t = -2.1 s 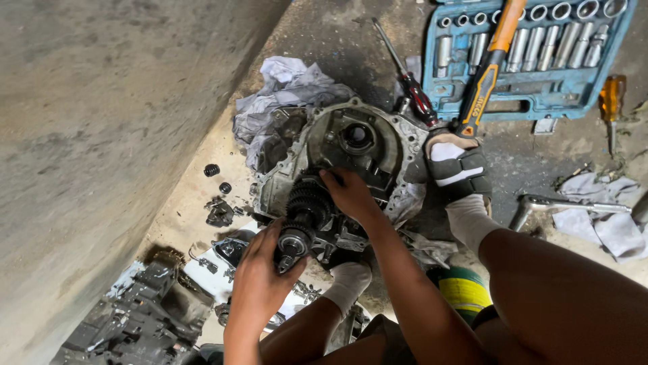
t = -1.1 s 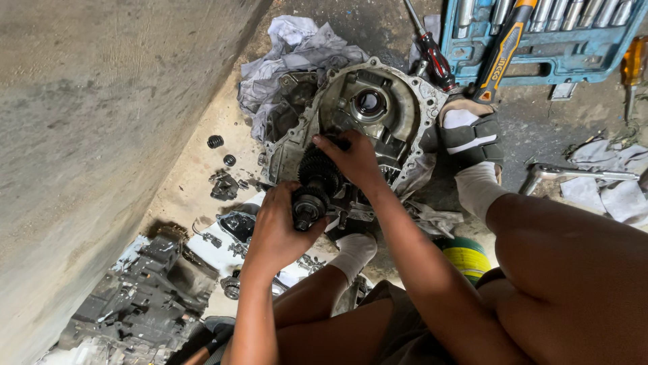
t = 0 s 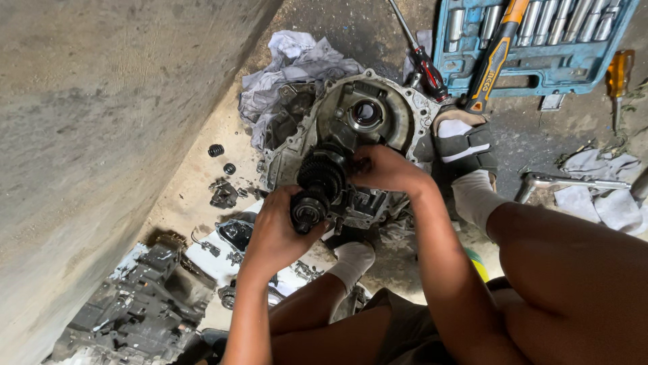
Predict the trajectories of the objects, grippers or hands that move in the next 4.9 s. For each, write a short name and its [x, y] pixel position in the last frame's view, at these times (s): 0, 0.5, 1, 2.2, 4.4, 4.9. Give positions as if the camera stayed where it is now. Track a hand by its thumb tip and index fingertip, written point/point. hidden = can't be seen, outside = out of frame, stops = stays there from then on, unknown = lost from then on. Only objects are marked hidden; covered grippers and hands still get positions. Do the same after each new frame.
meshed steel gear shaft assembly: [318, 187] [316, 186] [315, 184] [326, 178] [310, 206] [310, 206]
left hand: [323, 226]/[300, 191] [319, 233]/[296, 190] [319, 225]/[300, 189] [337, 186]/[314, 173] unknown
right hand: [347, 179]/[347, 160] [342, 194]/[341, 164] [337, 198]/[343, 176] [326, 196]/[336, 180] unknown

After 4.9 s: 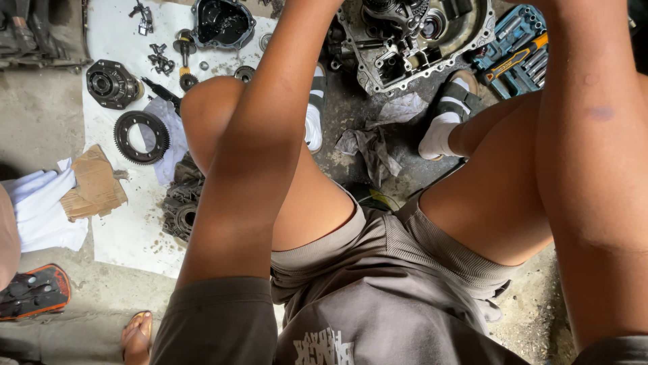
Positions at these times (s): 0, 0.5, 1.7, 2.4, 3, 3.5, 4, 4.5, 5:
meshed steel gear shaft assembly: [395, 10] [395, 10] outside outside outside stops

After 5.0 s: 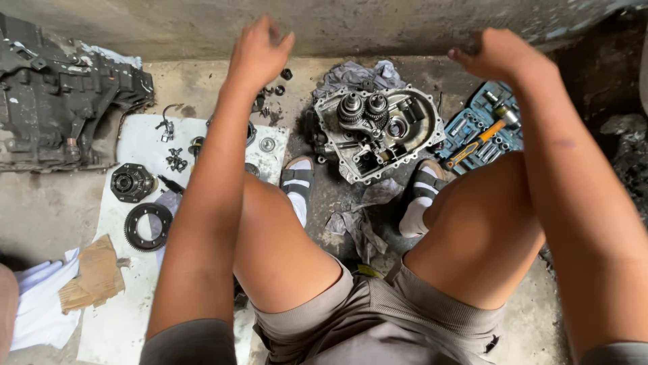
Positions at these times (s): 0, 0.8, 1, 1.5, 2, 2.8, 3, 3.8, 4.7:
left hand: [296, 34]/[276, 28] [295, 95]/[280, 113] [289, 97]/[275, 116] [289, 95]/[276, 113] [289, 95]/[276, 112] [289, 95]/[276, 114] [289, 96]/[276, 114] [297, 96]/[280, 110] [293, 98]/[277, 116]
right hand: [444, 59]/[467, 59] [430, 84]/[442, 92] [429, 83]/[440, 93] [435, 84]/[444, 92] [439, 86]/[449, 92] [438, 90]/[450, 97] [438, 89]/[450, 94] [378, 153]/[380, 146] [356, 188]/[358, 186]

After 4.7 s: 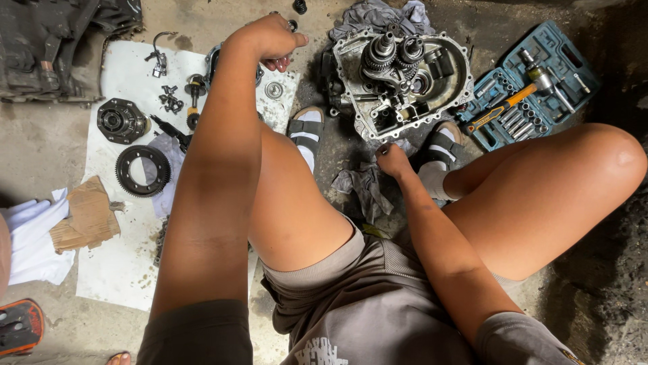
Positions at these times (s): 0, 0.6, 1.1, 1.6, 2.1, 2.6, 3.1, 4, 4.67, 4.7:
left hand: [318, 34]/[295, 54] [315, 36]/[299, 52] [304, 40]/[291, 49] [302, 45]/[288, 56] [359, 19]/[339, 27] [379, 16]/[374, 31] [381, 27]/[362, 47] [389, 23]/[368, 37] [385, 37]/[366, 46] [384, 36]/[368, 48]
right hand: [370, 147]/[372, 145] [369, 147]/[371, 144] [369, 150]/[373, 149] [365, 152]/[369, 149] [358, 124]/[355, 127] [413, 78]/[403, 79] [408, 72]/[415, 76] [378, 72]/[399, 59] stops

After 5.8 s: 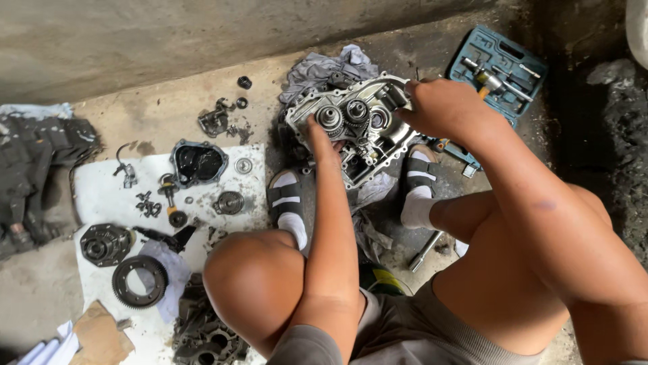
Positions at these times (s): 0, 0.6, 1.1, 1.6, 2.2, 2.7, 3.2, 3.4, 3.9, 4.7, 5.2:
meshed steel gear shaft assembly: [342, 118] [342, 118] [343, 122] [352, 126] [349, 122] [348, 122] [349, 122] [349, 123] [352, 124] stops
left hand: [306, 107]/[316, 110] [307, 117]/[321, 117] [316, 132]/[319, 128] [316, 123]/[319, 125] [316, 121]/[320, 124] [316, 122]/[319, 125] [315, 121]/[318, 126] [314, 121]/[317, 126] [313, 122]/[318, 128] [314, 126]/[324, 132] [315, 128]/[320, 133]
right hand: [404, 119]/[421, 105] [355, 133]/[350, 100] [327, 131]/[335, 110] [327, 112]/[339, 111] [364, 133]/[356, 104] [370, 135]/[354, 102] [364, 135]/[356, 104] [367, 146]/[356, 95] [320, 110]/[338, 109] [312, 119]/[335, 118] [311, 120]/[344, 124]

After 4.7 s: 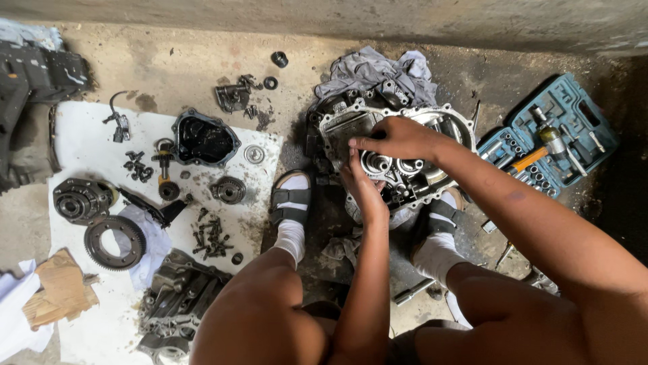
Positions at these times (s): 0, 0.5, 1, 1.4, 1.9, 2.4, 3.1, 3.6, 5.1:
meshed steel gear shaft assembly: [391, 163] [391, 164] [389, 163] [386, 158] [382, 159] [372, 161] [373, 161] [382, 151] [378, 151]
left hand: [350, 150]/[356, 152] [351, 152]/[351, 149] [350, 154]/[352, 152] [356, 151]/[345, 160] [354, 154]/[345, 148] [345, 155]/[337, 150] [346, 153]/[334, 150] [354, 141]/[353, 137] [348, 142]/[343, 135]
right hand: [352, 146]/[375, 141] [350, 145]/[385, 154] [366, 141]/[375, 139] [402, 184]/[400, 146] [398, 182]/[398, 150] [398, 180]/[391, 153] [396, 180]/[391, 151] [390, 178]/[396, 140] [388, 173]/[393, 138]

